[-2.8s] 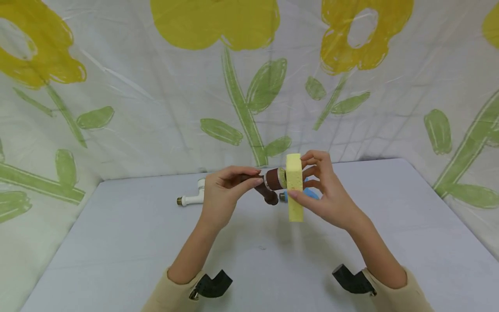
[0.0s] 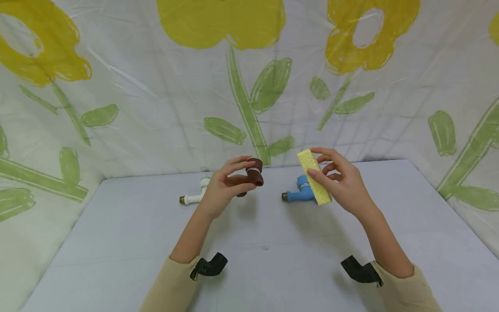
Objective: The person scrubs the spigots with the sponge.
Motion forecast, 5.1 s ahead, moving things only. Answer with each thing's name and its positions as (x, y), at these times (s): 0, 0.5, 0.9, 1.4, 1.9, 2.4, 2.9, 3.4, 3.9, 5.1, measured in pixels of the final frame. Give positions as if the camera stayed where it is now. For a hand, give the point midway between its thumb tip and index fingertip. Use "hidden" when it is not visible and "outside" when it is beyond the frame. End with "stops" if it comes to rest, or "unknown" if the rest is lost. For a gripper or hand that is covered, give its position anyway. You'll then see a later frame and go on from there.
yellow sponge: (314, 177) (315, 177) (314, 177) (314, 178) (312, 179) (311, 179) (311, 180) (310, 180) (305, 177) (276, 178)
brown spigot: (252, 177) (253, 186) (252, 190) (253, 193) stops
white spigot: (199, 196) (199, 196) (199, 196) (199, 196) (199, 196) (199, 196) (204, 196) (204, 193) (213, 182) (245, 170)
left hand: (252, 175) (254, 185) (254, 190) (255, 193) (240, 185) (202, 189) (196, 199) (196, 198) (204, 188) (240, 178)
right hand: (306, 161) (308, 160) (307, 161) (306, 162) (304, 163) (303, 164) (303, 164) (303, 164) (296, 162) (264, 171)

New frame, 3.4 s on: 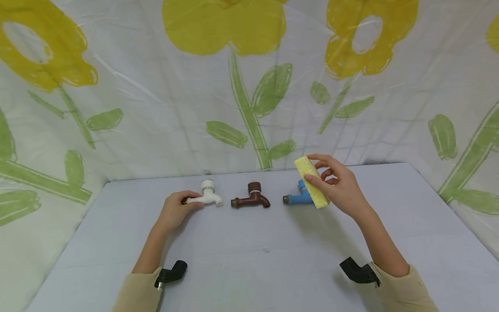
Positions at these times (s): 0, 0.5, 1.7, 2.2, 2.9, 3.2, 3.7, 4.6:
yellow sponge: (311, 183) (306, 179) (277, 181) (284, 177) (283, 173) (273, 177) (272, 177) (266, 183)
white spigot: (206, 196) (215, 185) (247, 173) (254, 171) (255, 169) (252, 169) (251, 169) (256, 162)
left hand: (198, 201) (206, 191) (241, 180) (240, 174) (242, 175) stops
right hand: (304, 167) (297, 165) (266, 174) (273, 170) (270, 170) (263, 176) (262, 176) (256, 179)

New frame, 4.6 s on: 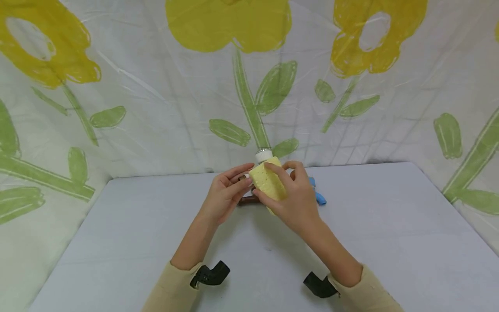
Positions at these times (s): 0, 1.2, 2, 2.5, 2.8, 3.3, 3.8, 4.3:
yellow sponge: (269, 183) (272, 189) (279, 184) (283, 178) (285, 178) stops
white spigot: (260, 162) (256, 180) (258, 181) (254, 183) (253, 184) (252, 184) stops
left hand: (248, 173) (252, 178) (256, 182) (257, 184) (258, 185) (259, 184) (252, 174) (252, 174)
right hand: (259, 179) (266, 172) (274, 167) (279, 163) stops

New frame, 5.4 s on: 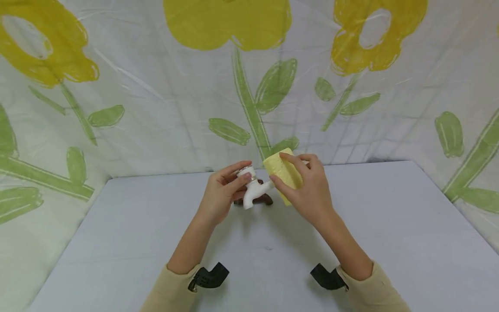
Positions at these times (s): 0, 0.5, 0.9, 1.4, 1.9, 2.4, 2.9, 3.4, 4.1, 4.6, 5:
yellow sponge: (284, 175) (280, 175) (272, 177) (266, 184) (268, 183) (267, 184) (268, 183) (267, 183) (268, 181) (268, 178) (273, 175)
white spigot: (252, 188) (250, 183) (248, 184) (244, 177) (245, 175) (244, 171) (242, 172) (242, 173) (242, 171) (246, 173) (250, 173)
left hand: (247, 169) (241, 164) (239, 164) (237, 164) (238, 165) (241, 168) (239, 169) (238, 172) (240, 167) stops
right hand: (272, 168) (267, 173) (260, 179) (253, 188) (256, 186) (256, 187) (256, 187) (256, 189) (259, 176) (265, 174) (271, 169)

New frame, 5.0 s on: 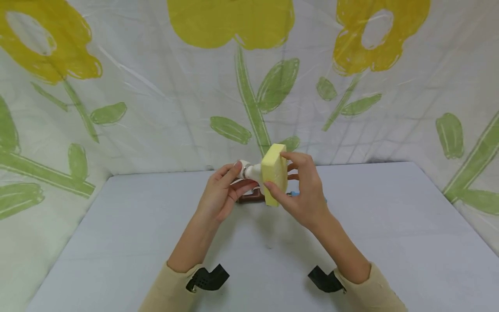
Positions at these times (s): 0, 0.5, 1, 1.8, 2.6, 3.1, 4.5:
yellow sponge: (274, 174) (269, 178) (269, 178) (268, 179) (262, 186) (261, 186) (273, 180)
white spigot: (251, 172) (244, 165) (245, 166) (245, 164) (235, 160) (231, 159) (257, 187)
left hand: (239, 166) (230, 162) (231, 162) (230, 160) (220, 154) (217, 154) (253, 169)
right hand: (272, 168) (265, 175) (261, 177) (260, 179) (255, 193) (255, 192) (270, 167)

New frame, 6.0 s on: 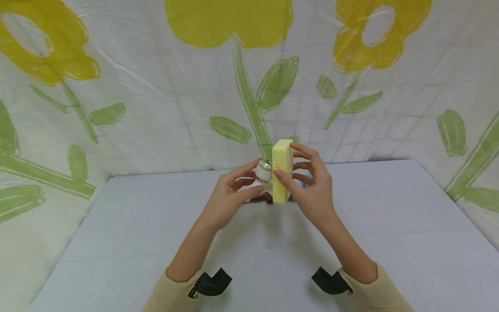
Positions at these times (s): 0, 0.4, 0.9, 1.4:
yellow sponge: (282, 171) (288, 166) (296, 162) (297, 165)
white spigot: (261, 182) (270, 187) (273, 189) (269, 191)
left hand: (260, 174) (262, 180) (264, 184) (257, 183)
right hand: (281, 159) (289, 154) (298, 149) (298, 149)

